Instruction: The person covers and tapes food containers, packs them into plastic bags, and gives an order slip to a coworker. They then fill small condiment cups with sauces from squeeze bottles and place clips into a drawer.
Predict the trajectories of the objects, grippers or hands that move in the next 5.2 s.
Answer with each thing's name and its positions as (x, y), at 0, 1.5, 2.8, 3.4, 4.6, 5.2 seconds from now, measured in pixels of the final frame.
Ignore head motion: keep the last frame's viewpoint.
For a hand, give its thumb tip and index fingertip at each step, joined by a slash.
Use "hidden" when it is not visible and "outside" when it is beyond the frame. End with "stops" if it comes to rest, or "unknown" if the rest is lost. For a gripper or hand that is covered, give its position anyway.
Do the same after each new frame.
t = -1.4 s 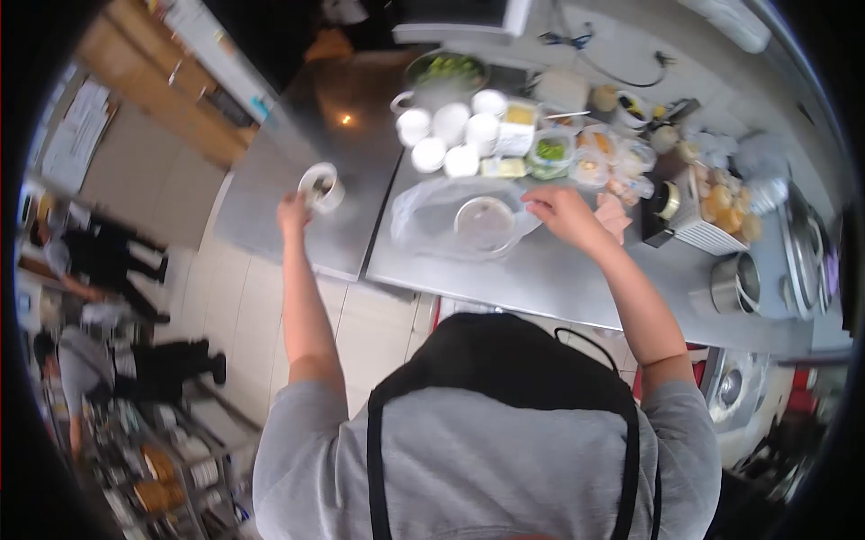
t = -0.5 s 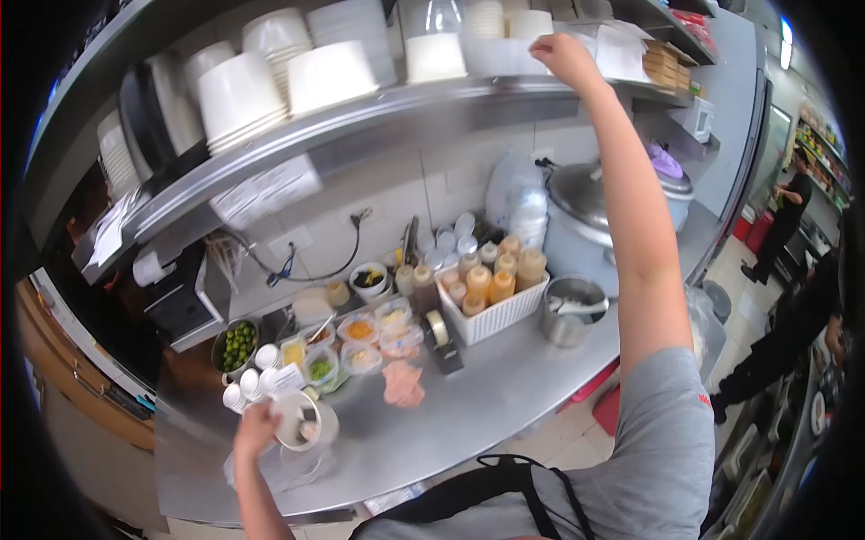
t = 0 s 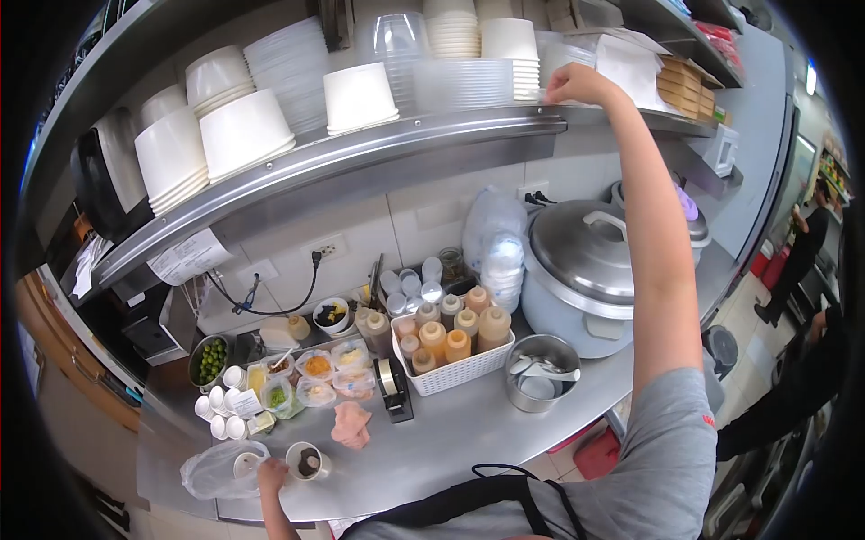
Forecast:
left hand: (286, 465)/(281, 461) (279, 451)/(286, 450) (552, 94)/(542, 87) (568, 50)/(560, 48) (543, 112)/(545, 112) (247, 438)/(256, 436)
right hand: (552, 90)/(558, 86) (302, 435)/(305, 432) (565, 27)/(574, 21) (568, 49)/(574, 43) (588, 118)/(595, 93) (361, 393)/(357, 389)

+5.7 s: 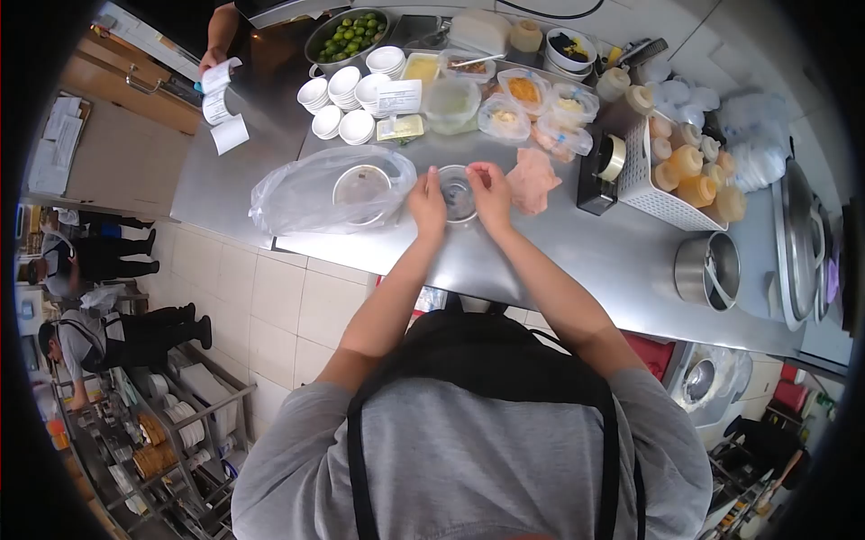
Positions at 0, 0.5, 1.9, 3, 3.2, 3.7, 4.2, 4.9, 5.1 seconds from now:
white paper food cup: (457, 196) (465, 200) (454, 194) (454, 194) (454, 194) (470, 214) (488, 216) stops
clear plastic lid: (457, 193) (465, 197) (454, 192) (454, 192) (454, 192) (470, 213) (489, 215) stops
strip of clear tape: hidden hidden hidden (475, 196) (453, 199) (472, 217) (482, 219) (498, 222) (496, 225)
strip of clear tape: hidden hidden hidden hidden hidden hidden hidden (584, 259) (576, 238)
white order slip: hidden hidden (517, 156) (491, 156) stops
left hand: (433, 167)/(438, 177) (450, 155)/(445, 138) (529, 137)/(524, 123) (447, 137)/(444, 135) (430, 150)/(427, 149) (457, 196)/(453, 195) (563, 194)/(564, 194) (598, 203)/(590, 200) (578, 177)/(573, 172)
right hand: (470, 167)/(473, 166) (469, 163)/(474, 161) (621, 198)/(624, 193) (497, 243)/(499, 244) (472, 238)/(479, 242) (496, 224)/(501, 209) (621, 189)/(619, 186) (588, 311)/(583, 312) (574, 297)/(571, 301)

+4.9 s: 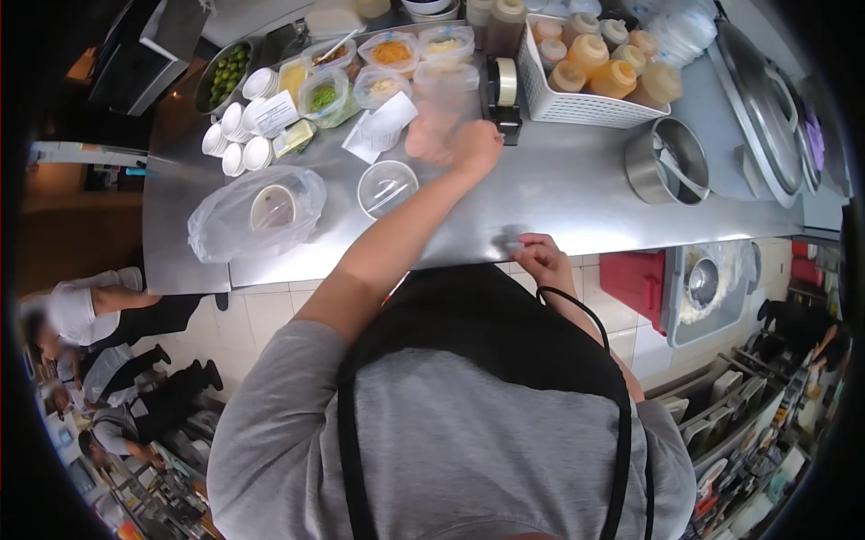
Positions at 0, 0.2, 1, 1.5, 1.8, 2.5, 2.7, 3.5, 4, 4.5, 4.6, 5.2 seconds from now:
white paper food cup: (387, 190) (387, 190) (399, 203) (394, 202) (316, 195) (216, 259) (217, 264) (217, 264) (217, 264) hidden hidden hidden
translucent plastic bag: (254, 213) (254, 213) (254, 213) (254, 213) (249, 233) (225, 248) (226, 250) (224, 256) (221, 259) (240, 258) (238, 256) (192, 288)
lidded white soup container: (273, 211) (273, 211) (273, 211) (273, 211) (273, 211) (273, 211) (273, 211) (273, 211) (273, 211) (273, 211) (273, 211) (254, 256)
clear plastic lid: (387, 189) (387, 189) (398, 202) (394, 202) (326, 182) (215, 258) (216, 263) (216, 263) (216, 263) hidden hidden hidden
strip of clear tape: (501, 196) (474, 178) (397, 200) hidden hidden hidden hidden hidden hidden hidden hidden hidden
small printed receipt: (274, 113) (274, 113) (274, 113) (274, 113) (274, 113) (274, 113) (274, 113) (175, 257) (213, 258) (243, 259) (233, 256) hidden
small yellow packet: (295, 138) (295, 138) (295, 138) (295, 138) (295, 138) (295, 138) (283, 151) (214, 253) hidden hidden hidden hidden
left hand: (504, 132)/(494, 132) (452, 116)/(448, 112) (379, 186)/(375, 184) (223, 221)/(221, 216) (212, 272)/(208, 253) (194, 272)/(180, 242) (198, 280)/(185, 253) (232, 295)/(230, 295) (245, 307)/(242, 307) (218, 275)/(204, 266) (208, 275)/(201, 266) (187, 256)/(165, 229)
right hand: (518, 251)/(516, 254) (496, 241)/(497, 245) (424, 210)/(426, 195) (413, 184)/(403, 178) (350, 170)/(336, 164) (231, 231)/(229, 226) (215, 206)/(207, 208) (160, 234)/(159, 233) (223, 284)/(220, 281) (266, 197)/(264, 190) (283, 192)/(279, 185) (204, 251)/(201, 246)

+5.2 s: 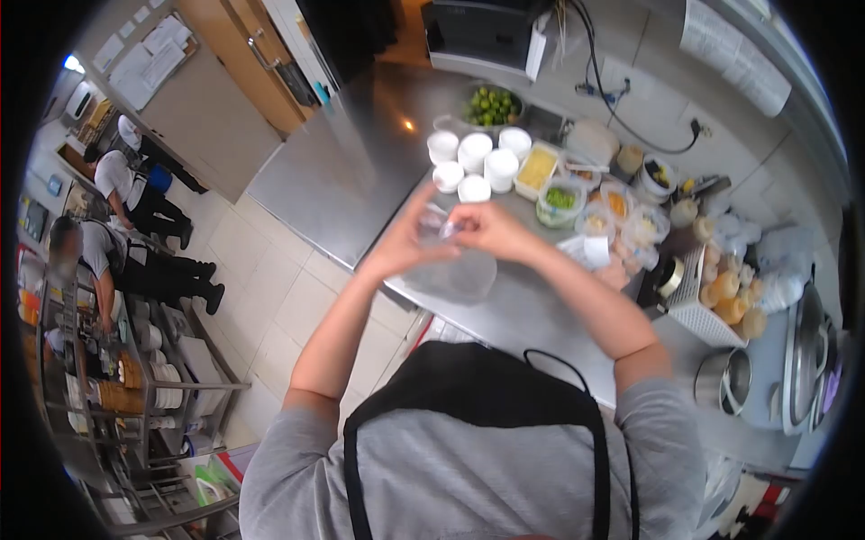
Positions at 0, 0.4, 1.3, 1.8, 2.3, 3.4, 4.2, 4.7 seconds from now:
translucent plastic bag: (449, 263) (416, 229) (384, 114) (373, 113) stops
lidded white soup container: (469, 277) (447, 257) hidden hidden hidden hidden hidden hidden
white order slip: (585, 251) (585, 251) (585, 251) (551, 243) (550, 240) (773, 121) hidden hidden
white order slip: hidden hidden hidden hidden (566, 204) (531, 234) (608, 364) (566, 511)
white order slip: hidden hidden hidden hidden hidden hidden (633, 330) (615, 454)
left hand: (442, 229)/(438, 188) (378, 165)/(388, 154) (367, 103)/(368, 99) (533, 222)/(545, 201) (554, 193)/(561, 194) (518, 223)/(527, 224) (604, 312)/(619, 351) (615, 452)/(622, 458)
right hand: (454, 240)/(453, 232) (511, 221)/(506, 210) (585, 292)/(593, 281) (577, 239)/(573, 229) (542, 270)/(579, 245) (810, 132)/(822, 148) (617, 369)/(638, 350) (553, 520)/(563, 511)

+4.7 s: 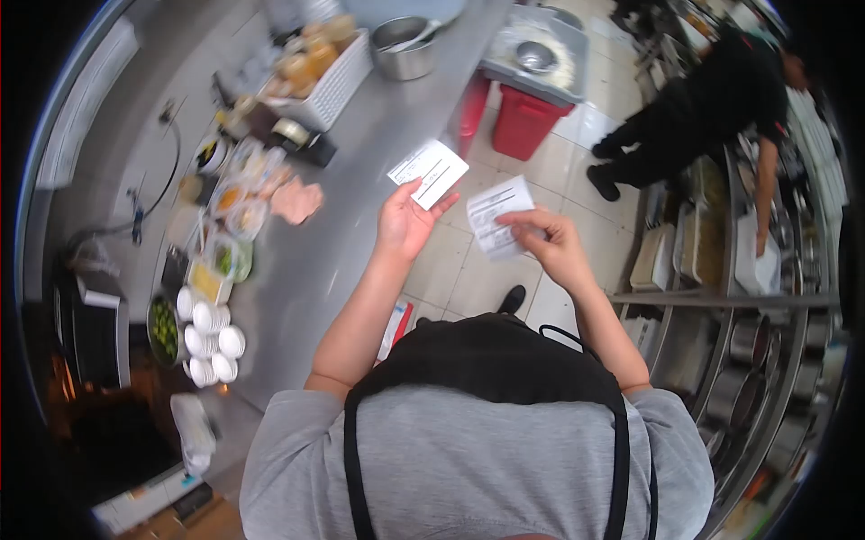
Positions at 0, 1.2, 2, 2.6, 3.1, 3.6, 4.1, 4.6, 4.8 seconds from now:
white order slip: (501, 216) (757, 298) (751, 326) (696, 508) outside outside hidden hidden hidden
white order slip: (428, 173) (810, 213) hidden hidden hidden hidden hidden hidden hidden
left hand: (422, 175)/(437, 161) (813, 202)/(812, 200) unknown
right hand: (517, 229)/(502, 221) (758, 305)/(756, 303) (752, 328)/(750, 329) (692, 506)/(695, 512) outside outside unknown

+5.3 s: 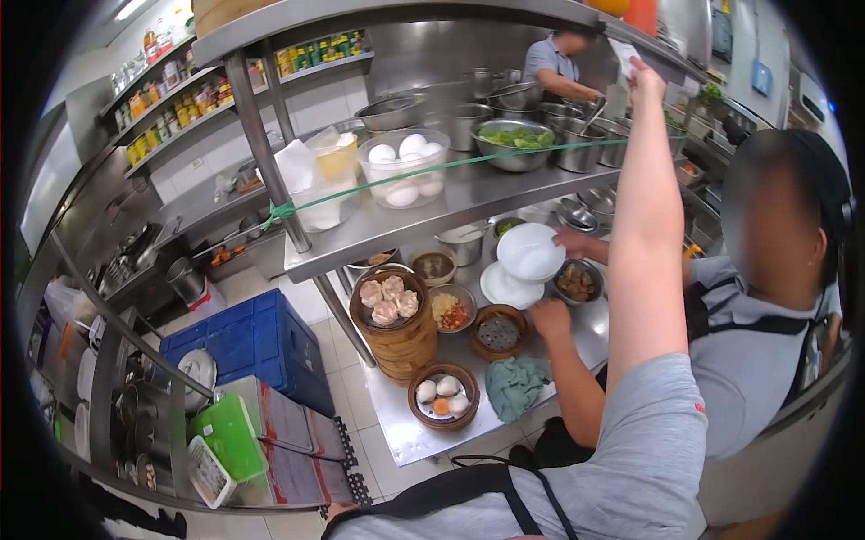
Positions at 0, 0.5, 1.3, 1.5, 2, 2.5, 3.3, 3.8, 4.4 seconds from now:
left hand: (358, 500)/(354, 501) outside unknown
right hand: (629, 67)/(630, 54) (578, 7)/outside unknown

